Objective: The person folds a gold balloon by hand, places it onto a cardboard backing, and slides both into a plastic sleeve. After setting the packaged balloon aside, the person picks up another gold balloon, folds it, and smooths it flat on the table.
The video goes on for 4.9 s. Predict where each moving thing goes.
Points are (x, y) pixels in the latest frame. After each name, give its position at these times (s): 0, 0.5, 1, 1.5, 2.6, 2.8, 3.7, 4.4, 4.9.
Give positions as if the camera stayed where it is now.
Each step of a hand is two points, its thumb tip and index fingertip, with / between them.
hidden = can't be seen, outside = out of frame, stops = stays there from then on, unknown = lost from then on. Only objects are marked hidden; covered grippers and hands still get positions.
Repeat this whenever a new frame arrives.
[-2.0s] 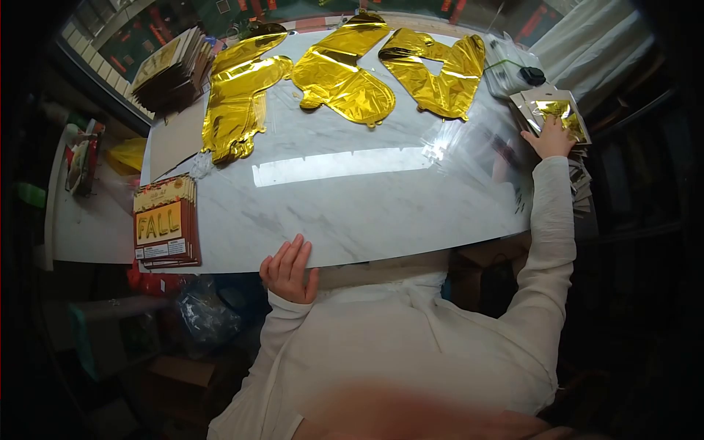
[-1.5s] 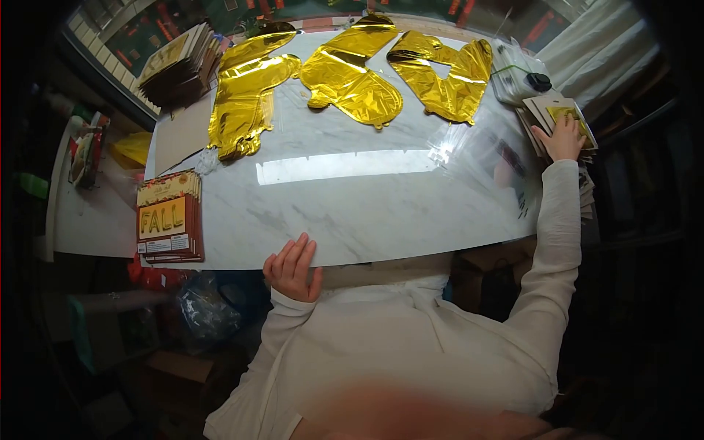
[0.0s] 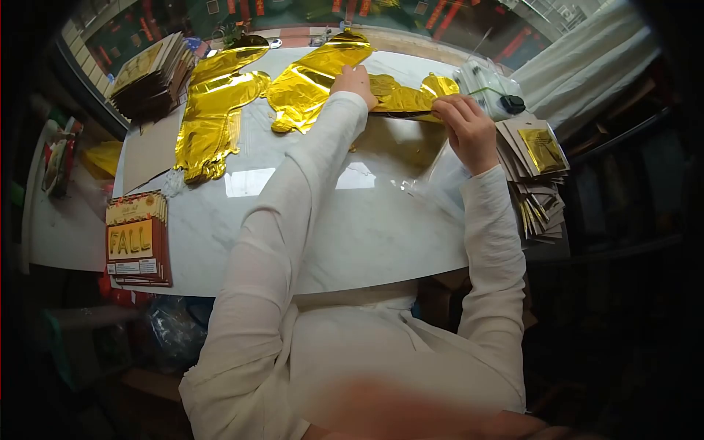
gold foil letter A balloon stack: (405, 99) (408, 161) (382, 218) (389, 216) (390, 213) (389, 216) (395, 223) (332, 248) (318, 224)
left hand: (378, 102)/(360, 71) (360, 133)/(325, 82) (276, 254)/(250, 214) (277, 251)/(261, 218) (272, 226)/(265, 207) (281, 232)/(263, 203) (394, 171)/(373, 141) (360, 181)/(360, 178) (339, 179)/(337, 179)
right hand: (441, 112)/(438, 104) (477, 204)/(474, 202) (457, 268)/(452, 254) (294, 275)/(292, 243) (329, 257)/(336, 221) (332, 279)/(322, 249) (440, 116)/(426, 104) (386, 165)/(380, 164) (366, 190)/(374, 186)

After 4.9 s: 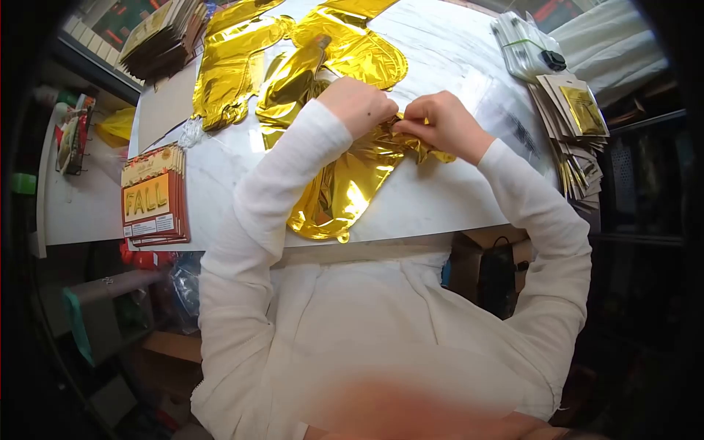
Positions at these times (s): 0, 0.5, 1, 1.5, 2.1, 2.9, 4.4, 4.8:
right hand: (405, 130)/(414, 127) (396, 123)/(409, 106) (400, 139)/(401, 133) (402, 124)/(409, 120) (402, 134)/(401, 128) (403, 141)/(402, 129) (402, 123)/(396, 115) (402, 143)/(403, 135)

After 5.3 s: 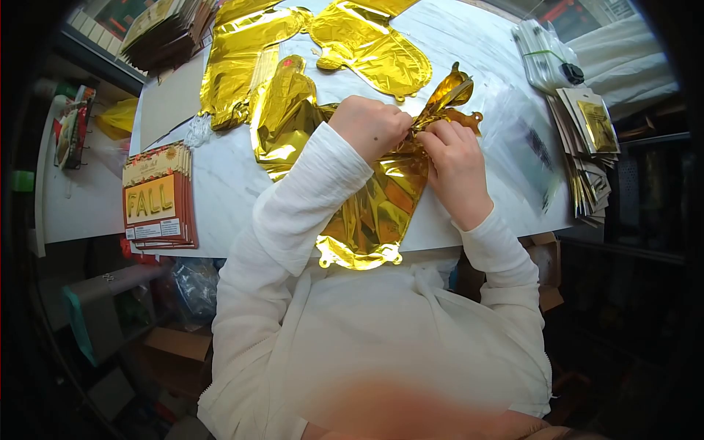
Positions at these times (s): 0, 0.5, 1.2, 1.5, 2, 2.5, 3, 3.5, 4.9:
right hand: (421, 145)/(426, 144) (418, 164)/(431, 154) (419, 144)/(434, 148) (427, 146)/(432, 143) (457, 147)/(459, 141) (437, 175)/(453, 160) (437, 199)/(451, 182) (440, 156)/(446, 153) (433, 151)/(423, 130)

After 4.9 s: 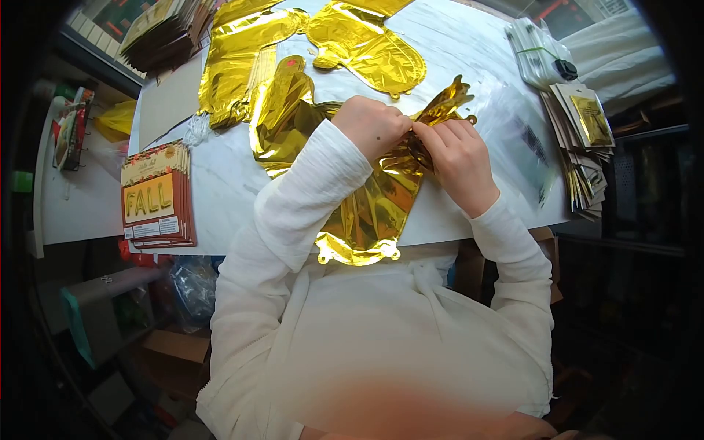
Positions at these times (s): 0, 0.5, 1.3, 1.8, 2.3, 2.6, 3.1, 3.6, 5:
right hand: (428, 145)/(418, 124) (422, 142)/(421, 124) (438, 130)/(434, 120) (432, 130)/(435, 125) (446, 124)/(449, 118) (439, 130)/(449, 120) (438, 138)/(436, 132) (431, 142)/(426, 132) (430, 145)/(429, 140)

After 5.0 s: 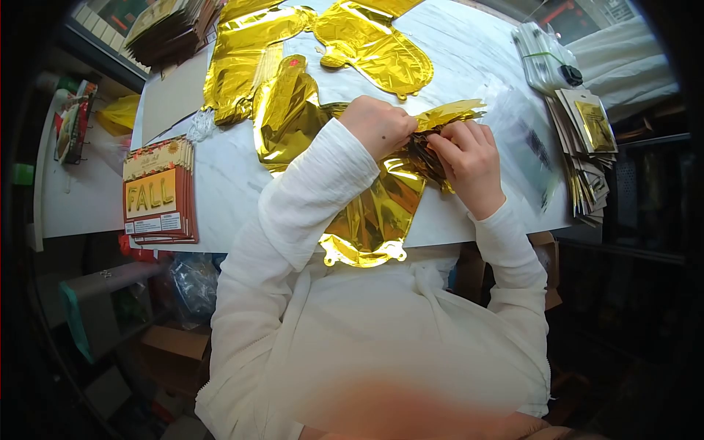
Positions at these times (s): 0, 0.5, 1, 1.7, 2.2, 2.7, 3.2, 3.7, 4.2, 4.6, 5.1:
right hand: (437, 147)/(436, 142) (423, 144)/(438, 142) (437, 149)/(442, 142) (445, 149)/(443, 135) (442, 147)/(441, 141) (431, 146)/(442, 137) (453, 141)/(459, 139) (445, 137)/(451, 135) (441, 155)/(451, 151) (450, 145)/(455, 141) (447, 151)/(437, 138)

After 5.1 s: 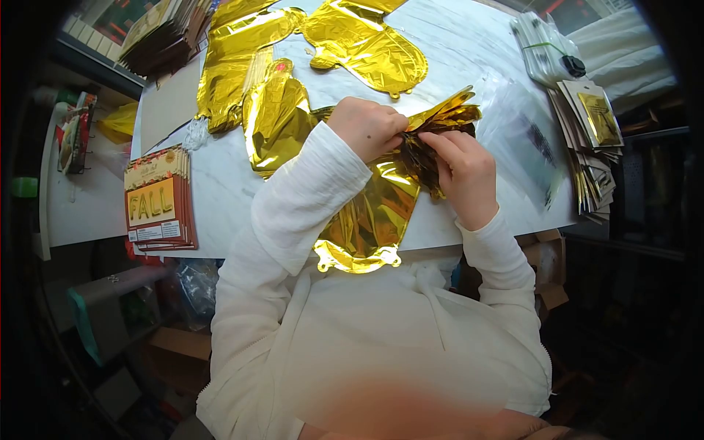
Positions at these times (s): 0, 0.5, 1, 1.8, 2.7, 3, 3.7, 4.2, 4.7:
right hand: (440, 152)/(429, 138) (424, 145)/(428, 140) (425, 150)/(423, 142) (452, 150)/(447, 141) (448, 153)/(444, 143) (442, 153)/(440, 146) (439, 142)/(443, 136) (427, 164)/(433, 154) (427, 151)/(434, 150)

